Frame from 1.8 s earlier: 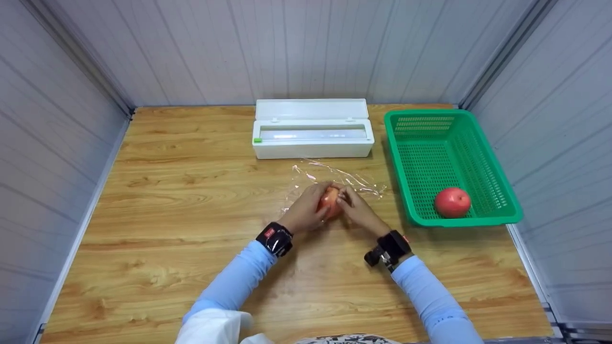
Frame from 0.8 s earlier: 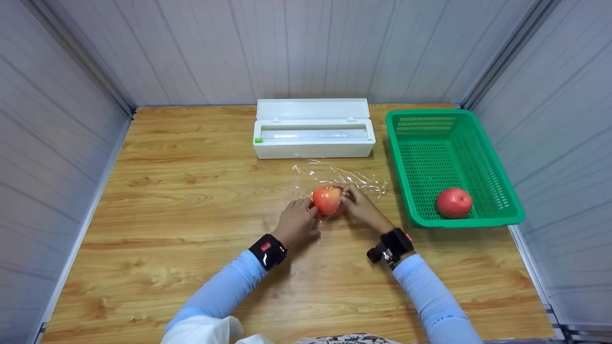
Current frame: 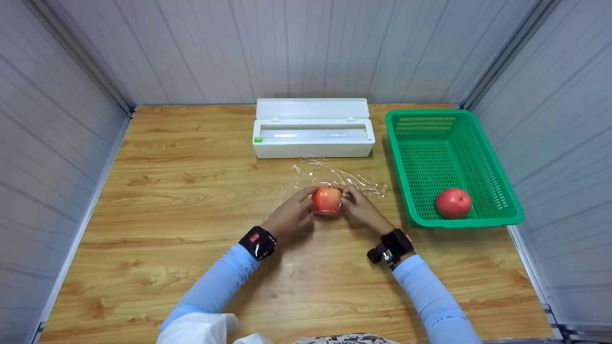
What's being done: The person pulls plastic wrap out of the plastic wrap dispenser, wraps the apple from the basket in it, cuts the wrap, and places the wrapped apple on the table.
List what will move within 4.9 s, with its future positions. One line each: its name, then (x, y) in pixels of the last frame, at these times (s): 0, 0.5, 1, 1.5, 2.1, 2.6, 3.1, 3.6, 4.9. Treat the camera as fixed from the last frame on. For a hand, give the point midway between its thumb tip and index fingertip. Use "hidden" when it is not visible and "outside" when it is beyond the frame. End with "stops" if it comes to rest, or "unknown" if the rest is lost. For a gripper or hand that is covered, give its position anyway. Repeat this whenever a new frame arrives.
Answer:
red apple: (327, 201) (327, 204) (330, 205) (330, 205) (329, 200) (329, 200) (330, 200) (333, 207) (335, 211)
right hand: (337, 198) (342, 198) (346, 199) (331, 204) (326, 212) (329, 202) (328, 197) (330, 200) (332, 201)

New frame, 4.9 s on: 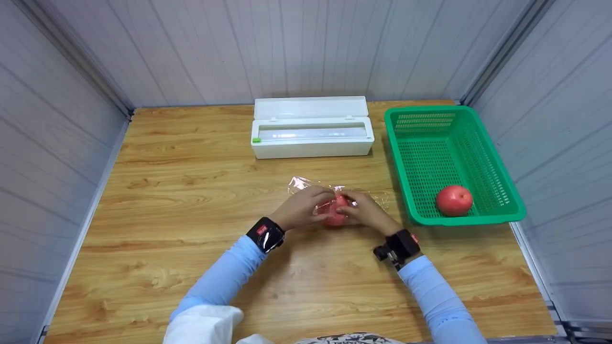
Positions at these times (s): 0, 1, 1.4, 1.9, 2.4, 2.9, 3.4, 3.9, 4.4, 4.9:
red apple: (335, 210) (335, 207) (333, 209) (333, 209) (335, 209) (335, 208) (334, 207) (335, 208) (343, 201) (342, 202)
clear plastic wrap sheet: (333, 195) (336, 196) (335, 199) (335, 200) (336, 205) (336, 205) (335, 206) (328, 208) (331, 197) (328, 199)
left hand: (331, 205) (329, 203) (328, 202) (329, 201) (330, 196) (330, 194) (329, 193) (311, 185) (291, 180) (290, 184)

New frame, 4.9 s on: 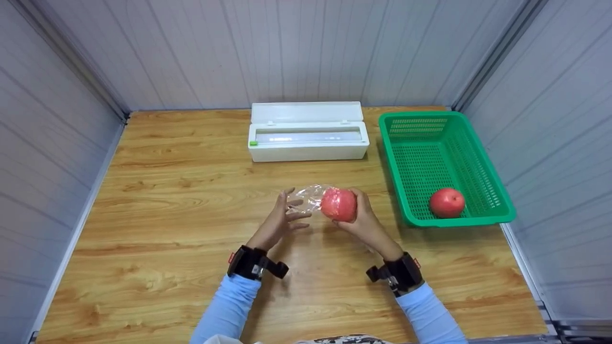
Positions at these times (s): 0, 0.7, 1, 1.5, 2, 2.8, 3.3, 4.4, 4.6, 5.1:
red apple: (338, 204) (332, 212) (330, 213) (325, 214) (320, 217) (320, 218) (317, 219) (296, 209) (297, 211) (300, 213)
clear plastic wrap sheet: (325, 202) (321, 209) (320, 210) (320, 212) (317, 215) (318, 215) (317, 217) (315, 207) (318, 209) (322, 211)
left hand: (287, 186) (294, 190) (294, 189) (300, 189) (306, 195) (304, 193) (316, 203) (286, 194) (285, 195) (291, 198)
right hand: (337, 205) (332, 212) (330, 213) (324, 214) (320, 216) (320, 217) (317, 216) (347, 214) (350, 208) (355, 194)

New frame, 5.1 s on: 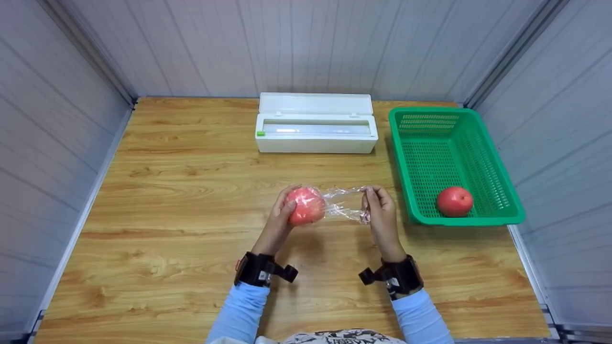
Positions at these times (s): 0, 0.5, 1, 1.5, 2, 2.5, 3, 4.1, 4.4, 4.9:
red apple: (305, 205) (305, 205) (316, 205) (317, 206) (309, 203) (306, 199) (326, 202) (338, 205) (346, 202) (367, 204)
clear plastic wrap sheet: (328, 204) (322, 201) (326, 203) (323, 204) (319, 201) (312, 197) (327, 200) (338, 204) (346, 202) (368, 203)
left hand: (297, 191) (294, 189) (303, 193) (304, 195) (297, 192) (293, 190) (314, 194) (317, 187) (335, 194) (362, 201)
right hand: (362, 189) (352, 184) (342, 185) (331, 191) (339, 189) (355, 184) (336, 188) (339, 199) (348, 194) (370, 197)

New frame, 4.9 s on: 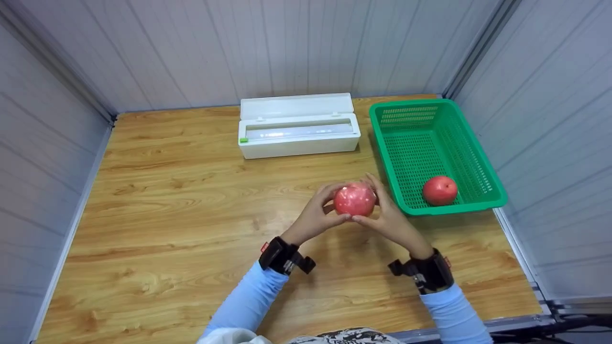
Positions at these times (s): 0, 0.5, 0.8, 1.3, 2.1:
red apple: (354, 201) (381, 199) (396, 186) (412, 174) hidden
clear plastic wrap sheet: (354, 200) (381, 199) (396, 185) (412, 173) hidden
left hand: (348, 198) (379, 200) (393, 188) (409, 172) unknown
right hand: (356, 194) (376, 193) (390, 183) (409, 171) unknown

